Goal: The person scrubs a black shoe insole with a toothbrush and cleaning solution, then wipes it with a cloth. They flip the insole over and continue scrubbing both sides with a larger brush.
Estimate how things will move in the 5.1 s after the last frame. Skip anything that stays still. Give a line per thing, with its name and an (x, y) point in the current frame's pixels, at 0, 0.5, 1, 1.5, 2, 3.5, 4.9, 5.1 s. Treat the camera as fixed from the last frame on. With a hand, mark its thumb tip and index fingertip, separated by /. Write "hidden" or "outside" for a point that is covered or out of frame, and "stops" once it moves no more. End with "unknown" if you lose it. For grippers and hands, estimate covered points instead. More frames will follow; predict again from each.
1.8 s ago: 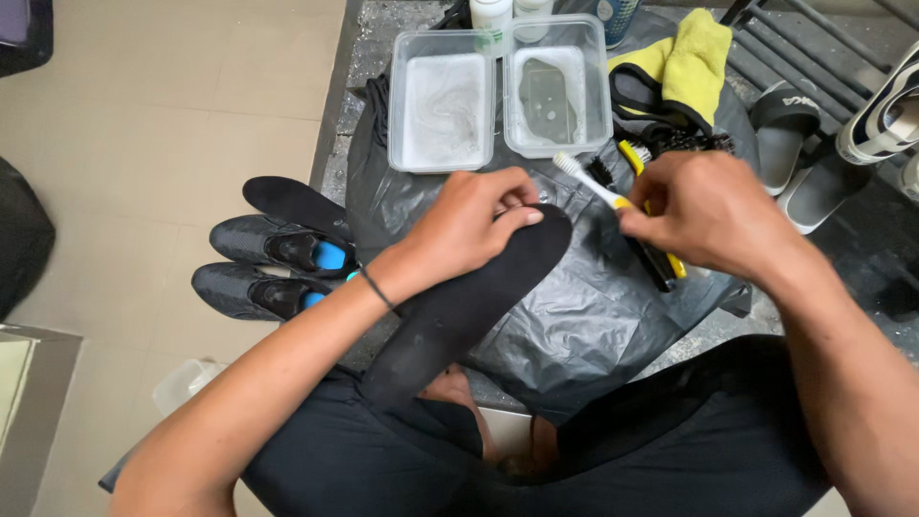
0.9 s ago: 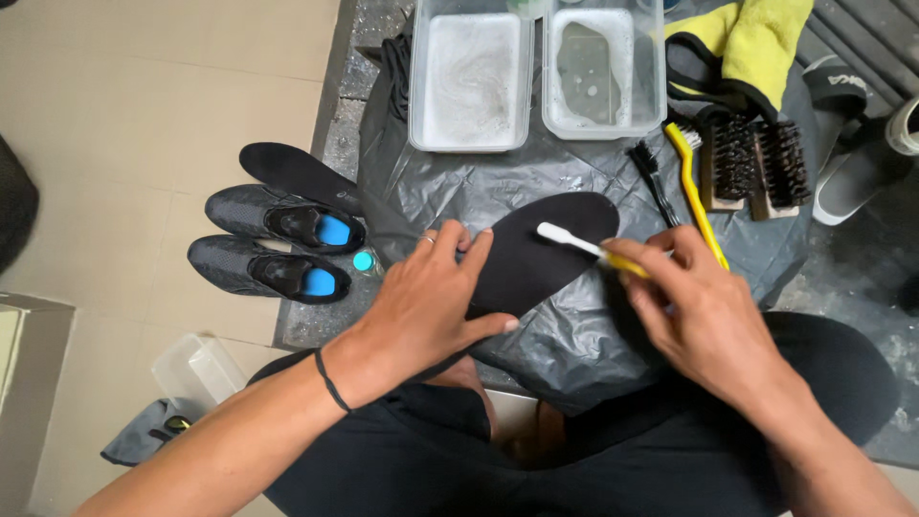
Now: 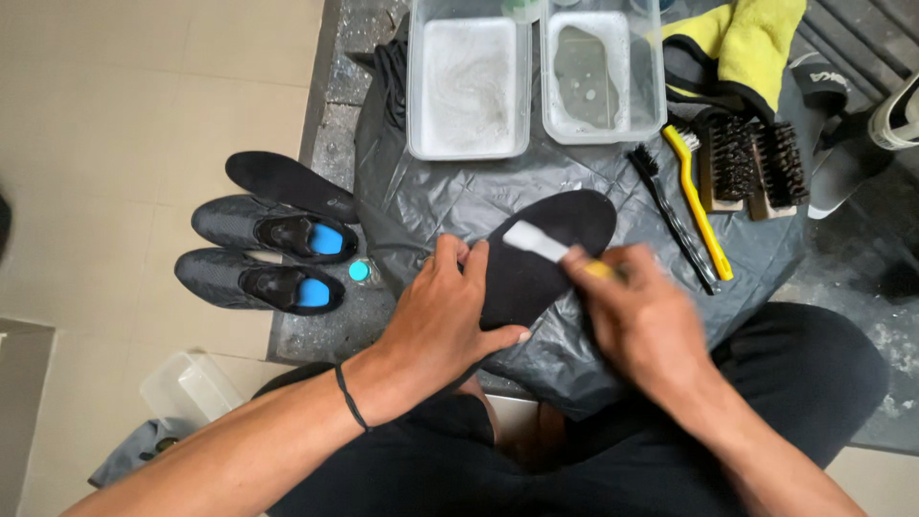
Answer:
black shoe insole: (513, 283) (514, 286) (524, 275) (528, 266) (527, 270) (529, 262) (523, 270) (522, 269)
white and yellow toothbrush: (589, 266) (562, 283) (625, 257) (655, 242) (647, 263) (598, 278) (631, 264) (645, 249)
left hand: (521, 338)/(483, 266) (517, 338)/(479, 255) (540, 338)/(486, 271) (538, 336)/(524, 285) (487, 348)/(533, 307) (516, 380)/(539, 305) (517, 377)/(535, 305) (506, 384)/(538, 304)
right hand: (585, 291)/(566, 255) (575, 315)/(547, 290) (629, 290)/(611, 246) (670, 277)/(655, 237) (657, 294)/(635, 259) (619, 302)/(583, 275) (648, 300)/(621, 256) (663, 283)/(639, 245)

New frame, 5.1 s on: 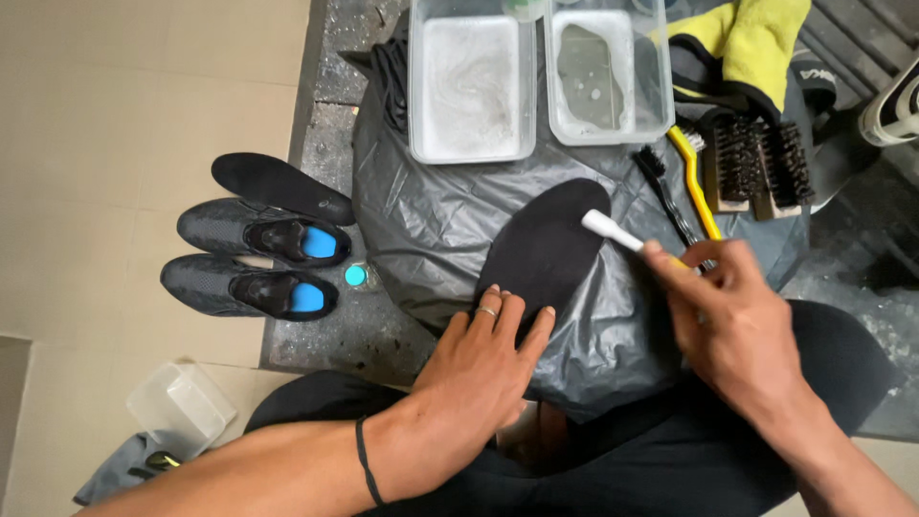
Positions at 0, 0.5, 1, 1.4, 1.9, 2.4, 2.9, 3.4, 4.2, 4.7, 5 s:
white and yellow toothbrush: (655, 253) (673, 258) (631, 270) (602, 253) (620, 230) (639, 225) (633, 280) (625, 310) (573, 292) (613, 239) (633, 226)
left hand: (514, 392)/(546, 310) (499, 424)/(535, 332) (502, 390)/(539, 328) (506, 420)/(538, 328) (511, 420)/(541, 326) (518, 389)/(547, 315) (513, 384)/(545, 315) (521, 393)/(547, 315) (519, 374)/(547, 315) (523, 390)/(549, 315) (524, 381)/(549, 314)
right hand: (674, 287)/(650, 249) (687, 296)/(665, 251) (646, 300)/(612, 266) (624, 289)/(589, 250) (645, 275)/(610, 224) (661, 259)/(631, 217) (651, 312)/(617, 281) (660, 335)/(610, 309) (604, 311)/(558, 288) (622, 271)/(595, 228) (653, 261)/(629, 219)

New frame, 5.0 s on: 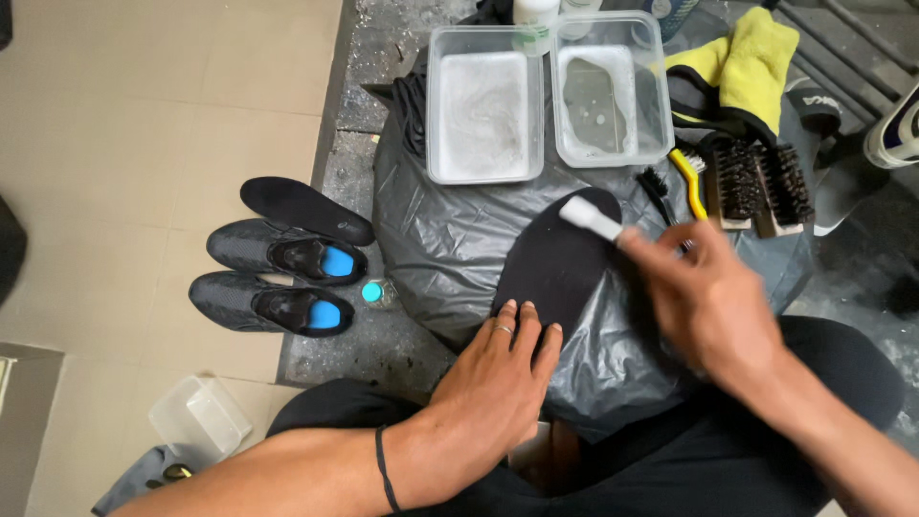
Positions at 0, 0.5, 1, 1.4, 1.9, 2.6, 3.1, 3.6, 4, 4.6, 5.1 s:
white and yellow toothbrush: (635, 241) (613, 253) (595, 293) (634, 293) (623, 319) (657, 250) (585, 292) (608, 252) (597, 283) (621, 326) (646, 293)
left hand: (532, 391)/(556, 325) (531, 408)/(556, 324) (532, 412)/(556, 325) (530, 405)/(557, 324) (526, 399)/(556, 323) (526, 392)/(557, 324) (529, 412)/(557, 324) (533, 412)/(558, 324) (534, 407)/(557, 323) (528, 405)/(557, 325) (525, 414)/(554, 328)
right hand: (655, 274)/(630, 234) (624, 288)/(589, 249) (593, 318)/(583, 311) (655, 327)/(616, 297) (663, 346)/(610, 318) (680, 285)/(648, 246) (617, 315)/(567, 290) (616, 282)/(588, 245) (625, 311)/(582, 282) (661, 350)/(606, 324) (672, 327)/(633, 292)

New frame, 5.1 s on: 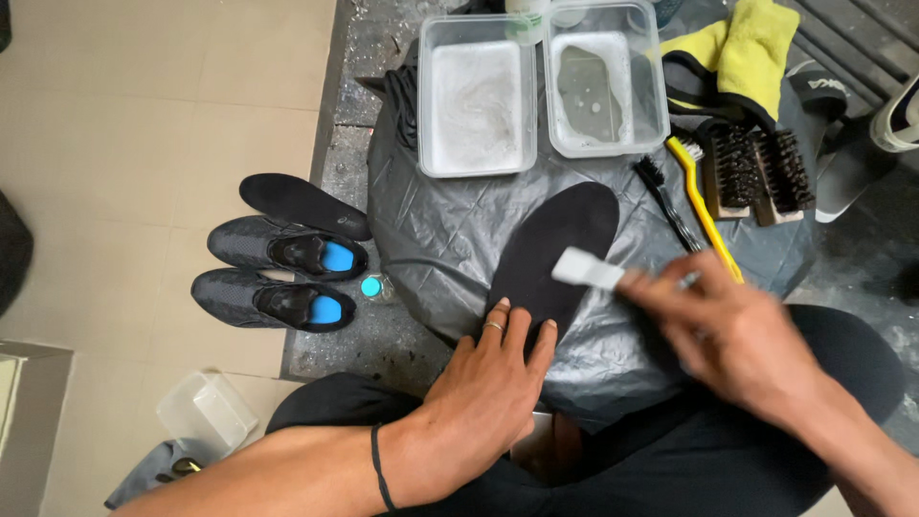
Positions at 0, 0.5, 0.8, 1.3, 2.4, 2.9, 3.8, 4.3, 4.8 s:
white and yellow toothbrush: (639, 286) (673, 237) (655, 229) (605, 242) (622, 315) (628, 313) (591, 280) (601, 276) (674, 249)
right hand: (666, 320)/(626, 285) (693, 278)/(667, 234) (675, 275)/(648, 224) (615, 276)/(583, 238) (651, 344)/(606, 316) (662, 338)/(612, 315) (607, 308)/(570, 278) (619, 308)/(580, 277) (698, 290)/(666, 240)

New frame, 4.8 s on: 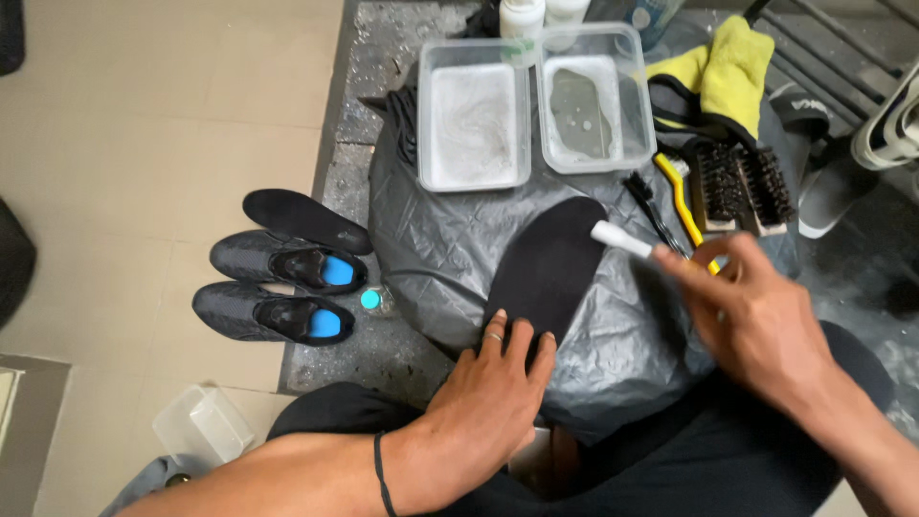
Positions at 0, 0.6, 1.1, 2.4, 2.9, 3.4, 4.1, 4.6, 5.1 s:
black shoe insole: (533, 296) (539, 295) (549, 287) stops
white and yellow toothbrush: (666, 257) (606, 277) (618, 247) (623, 329) (674, 265) (648, 247) (642, 278) (671, 258) (612, 295)
left hand: (521, 418)/(546, 335) (533, 409)/(548, 332) (534, 397)/(537, 332) (520, 371)/(539, 331) (519, 375)/(541, 335) (521, 373)/(541, 334) (526, 371)/(539, 333) (519, 371)/(538, 331) (529, 369)/(540, 336)
right hand: (691, 297)/(659, 249) (632, 309)/(591, 274) (640, 282)/(615, 245) (655, 363)/(607, 327) (687, 302)/(662, 259) (665, 281)/(636, 239) (661, 312)/(626, 273) (686, 291)/(662, 252) (634, 321)/(595, 295)

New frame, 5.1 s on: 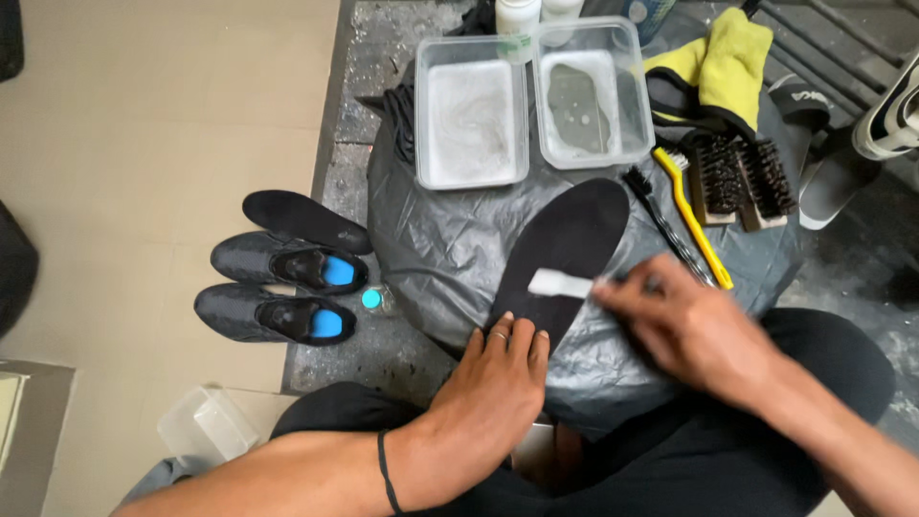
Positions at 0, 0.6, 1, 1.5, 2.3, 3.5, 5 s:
black shoe insole: (546, 286) (545, 285) (544, 287) (546, 286) (582, 297) (525, 309) (538, 282)
white and yellow toothbrush: (610, 292) (589, 267) (663, 238) (650, 297) (680, 287) (562, 217) (644, 227)
left hand: (529, 367)/(538, 333) (526, 371)/(539, 331) (525, 367)/(537, 333) (524, 369)/(539, 335) (567, 405)/(555, 379) (483, 315)/(475, 299) (513, 366)/(537, 317)
right hand: (633, 318)/(593, 293) (612, 301)/(569, 271) (687, 279)/(658, 235) (665, 329)/(629, 297) (634, 322)/(629, 306) (569, 255)/(560, 204) (661, 246)/(635, 219)

